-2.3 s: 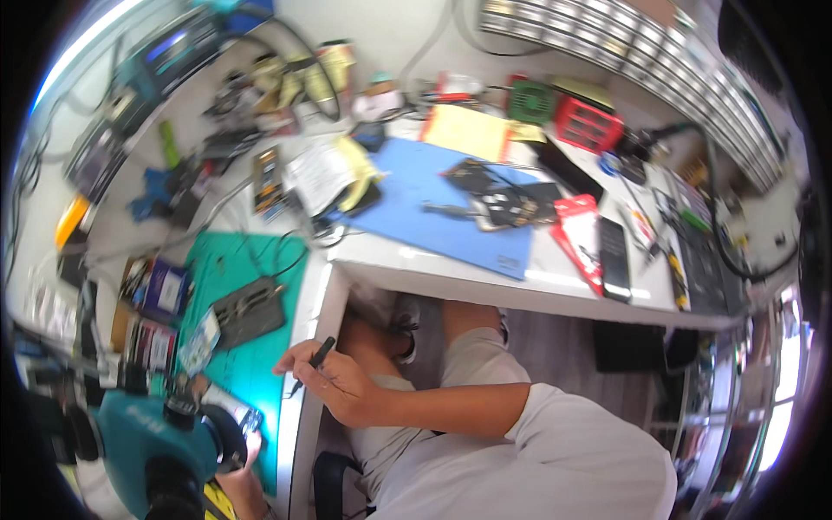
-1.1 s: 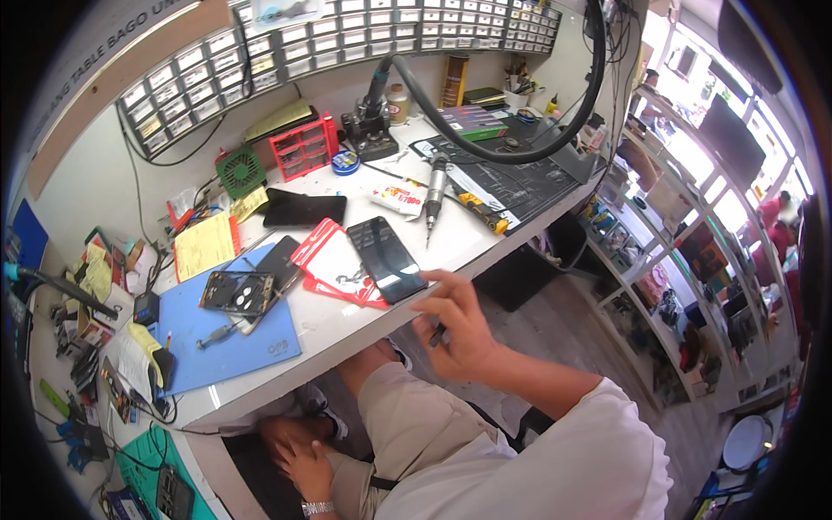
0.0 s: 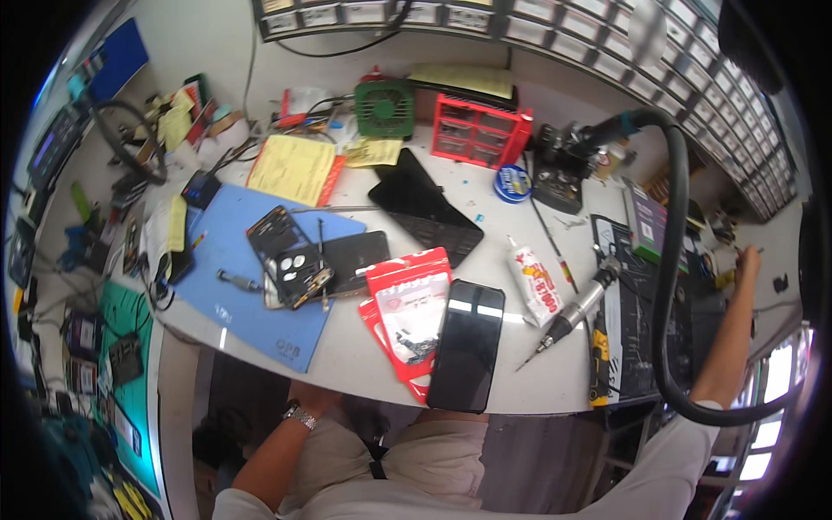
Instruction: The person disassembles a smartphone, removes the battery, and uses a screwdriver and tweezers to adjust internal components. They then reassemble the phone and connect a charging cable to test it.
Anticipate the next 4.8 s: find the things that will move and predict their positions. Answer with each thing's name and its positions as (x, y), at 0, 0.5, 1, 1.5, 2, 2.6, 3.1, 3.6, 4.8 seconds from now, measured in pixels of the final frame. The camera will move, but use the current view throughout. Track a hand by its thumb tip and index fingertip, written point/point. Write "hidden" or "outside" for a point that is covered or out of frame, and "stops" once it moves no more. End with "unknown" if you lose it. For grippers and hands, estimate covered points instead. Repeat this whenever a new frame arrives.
black-handled scissors: hidden hidden hidden hidden hidden hidden hidden (590, 442) (561, 412)
black tweezers: hidden hidden hidden hidden hidden hidden hidden (597, 462) (540, 446)
black trash bin: (565, 411) (565, 411) (565, 411) (565, 411) (565, 411) (565, 411) (565, 411) (565, 411) (591, 399)
left hand: (340, 384)/(333, 365) (341, 398)/(321, 375) (352, 393)/(328, 363) (350, 389)/(325, 364) (351, 389)/(326, 361) (347, 387)/(336, 364) (337, 416)/(327, 400) (315, 409)/(313, 390) (308, 399)/(307, 379)
right hand: (736, 222)/(731, 225) (693, 223)/(690, 226) (565, 266)/(561, 268) (531, 274)/(525, 275) (528, 280)/(522, 280) (547, 279)/(538, 278) (673, 388)/(662, 377) (591, 463)/(600, 435) (555, 432)/(555, 432)

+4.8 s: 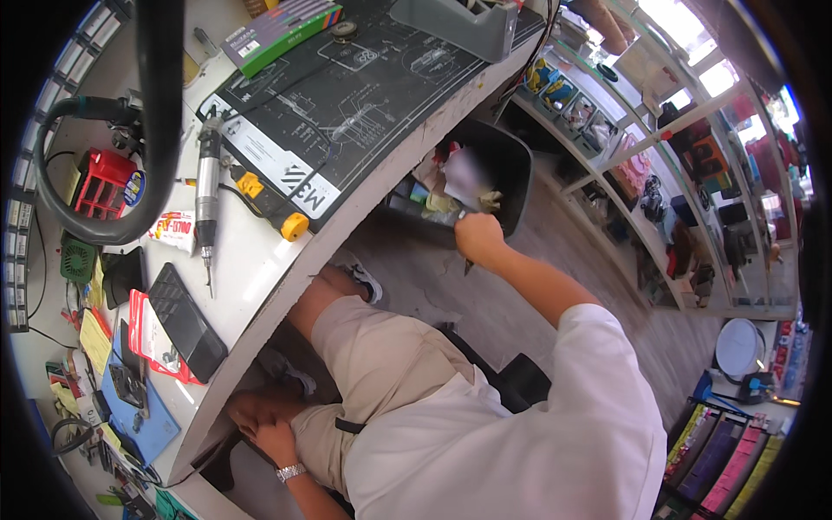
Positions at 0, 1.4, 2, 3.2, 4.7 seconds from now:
black-handled scissors: (452, 220) hidden (473, 281) (442, 338) (449, 354)
black tweezers: (468, 265) hidden hidden (456, 326) (464, 341)
black trash bin: (462, 182) (453, 237) (456, 236) (445, 247) (445, 247)
blue and green card: hidden (442, 263) (386, 270) (360, 309) (369, 308)
left hand: (274, 412)/(261, 401) (411, 304)/(408, 291) (378, 301)/(372, 293) (375, 345)/(368, 337) (352, 343)/(349, 321)
right hand: (467, 241)/(470, 240) (426, 303)/(421, 289) (477, 296)/(476, 273) (443, 361)/(437, 344) (456, 375)/(451, 362)

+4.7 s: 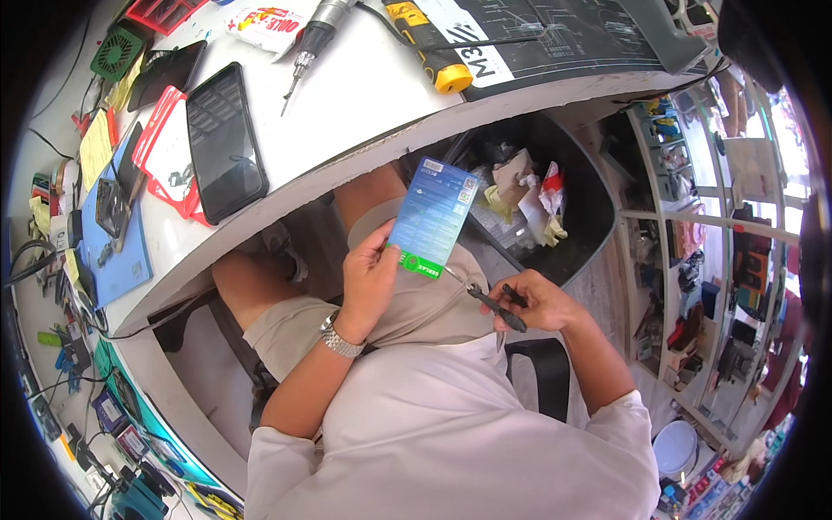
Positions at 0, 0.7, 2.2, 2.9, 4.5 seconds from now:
black-handled scissors: (491, 303) (499, 273) (448, 284) (244, 312) (125, 305)
black tweezers: (514, 296) (521, 284) (470, 286) hidden hidden
blue and green card: (432, 217) (473, 202) hidden hidden hidden
tiny green card snippet: hidden hidden (411, 234) (196, 290) hidden
left hand: (397, 247)/(402, 222) (469, 235)/(455, 212) (395, 241)/(382, 204) (186, 303)/(176, 276) (184, 455)/(178, 448)
right hand: (491, 327)/(488, 312) (495, 299)/(502, 286) (448, 327)/(448, 290) (288, 329)/(265, 311) (179, 449)/(178, 449)

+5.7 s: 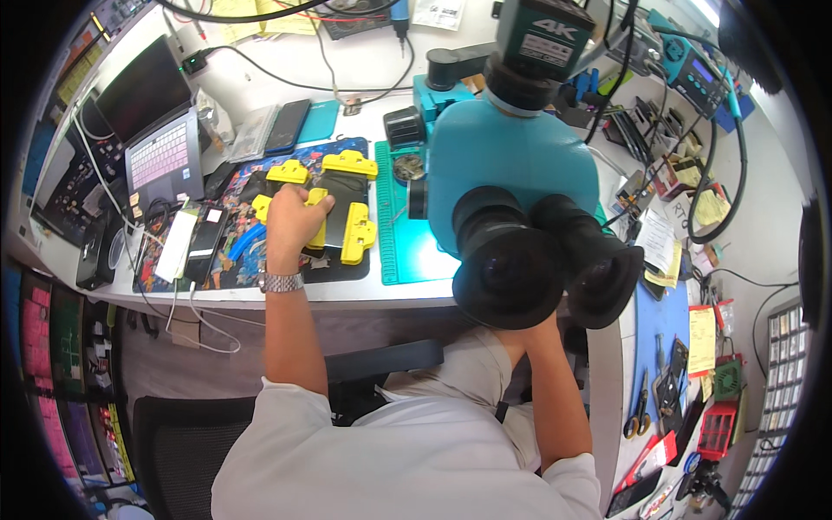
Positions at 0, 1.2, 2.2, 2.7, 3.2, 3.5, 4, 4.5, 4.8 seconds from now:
black tweezers: hidden hidden (412, 268) (419, 288) hidden hidden hidden (535, 278) (546, 323)
phone with three yellow clamps: (338, 209) (342, 239) (344, 238) (314, 212) hidden hidden hidden hidden (406, 245)
left hand: (328, 202)/(304, 203) (319, 254)/(328, 217) (319, 240)/(327, 216) (289, 203)/(289, 193) (312, 189)/(304, 181) (310, 188)/(298, 178) (374, 237)/(365, 226) (473, 272)/(467, 266) (477, 277)/(480, 275)
right hand: (498, 286)/(509, 257) (364, 283)/(372, 240) (379, 283)/(388, 241) (391, 301)/(402, 268) (512, 280)/(512, 274) (509, 264)/(518, 258) (507, 266)/(514, 259) (511, 273)/(519, 265) (536, 319)/(554, 308)

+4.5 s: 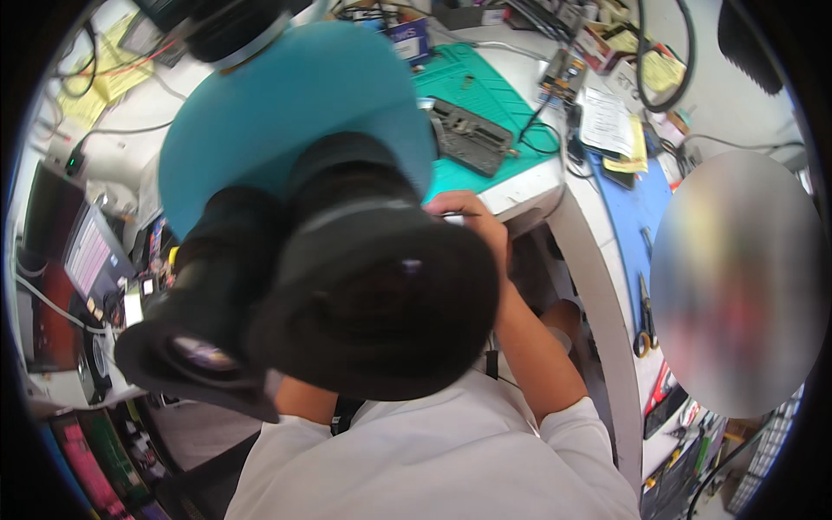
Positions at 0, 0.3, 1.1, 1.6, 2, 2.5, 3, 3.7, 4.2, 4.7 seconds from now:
black-handled scissors: (646, 321) (646, 321) (618, 325) (559, 349) (552, 333) (548, 323) (561, 349) (553, 346) stops
black tweezers: (460, 214) (482, 275) hidden hidden hidden hidden hidden hidden hidden hidden
tiny green card snippet: hidden hidden (566, 291) (561, 295) hidden hidden hidden (544, 302) stops
left hand: (387, 237)/(378, 231) (387, 244)/(391, 240) (560, 290)/(564, 292) (552, 295)/(554, 298) (537, 292)/(538, 293) (533, 286)/(541, 281) (545, 296)/(542, 260) (543, 302)/(526, 257) stops
right hand: (430, 220)/(434, 208) (469, 273)/(482, 256) (607, 360)/(622, 332) (550, 375)/(560, 347) (547, 357)/(559, 331) (538, 345)/(550, 323) (546, 371)/(566, 343) (542, 378)/(560, 348) (541, 380)/(558, 353) (544, 377)/(556, 355)

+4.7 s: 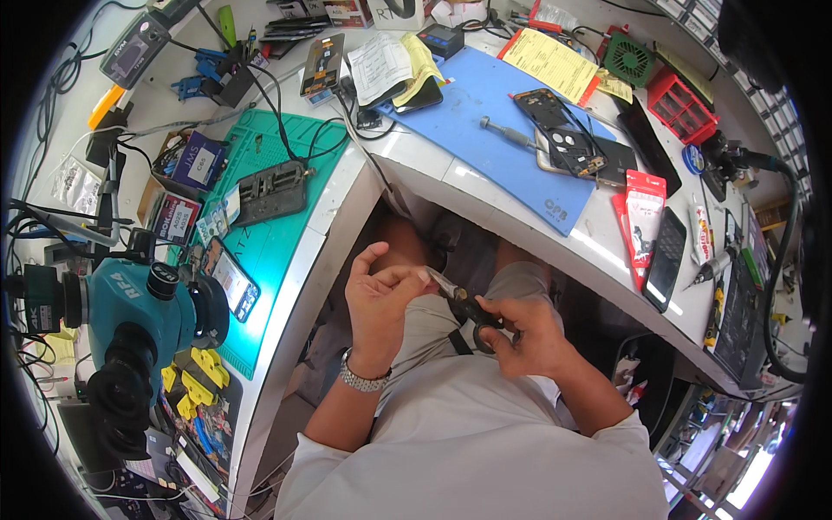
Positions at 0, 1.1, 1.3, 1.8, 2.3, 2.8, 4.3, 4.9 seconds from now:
left hand: (419, 272)/(394, 246) (415, 275)/(416, 263) (413, 273)/(412, 260) (406, 270)/(413, 259) (413, 276)/(391, 252) (416, 283)/(381, 257) stops

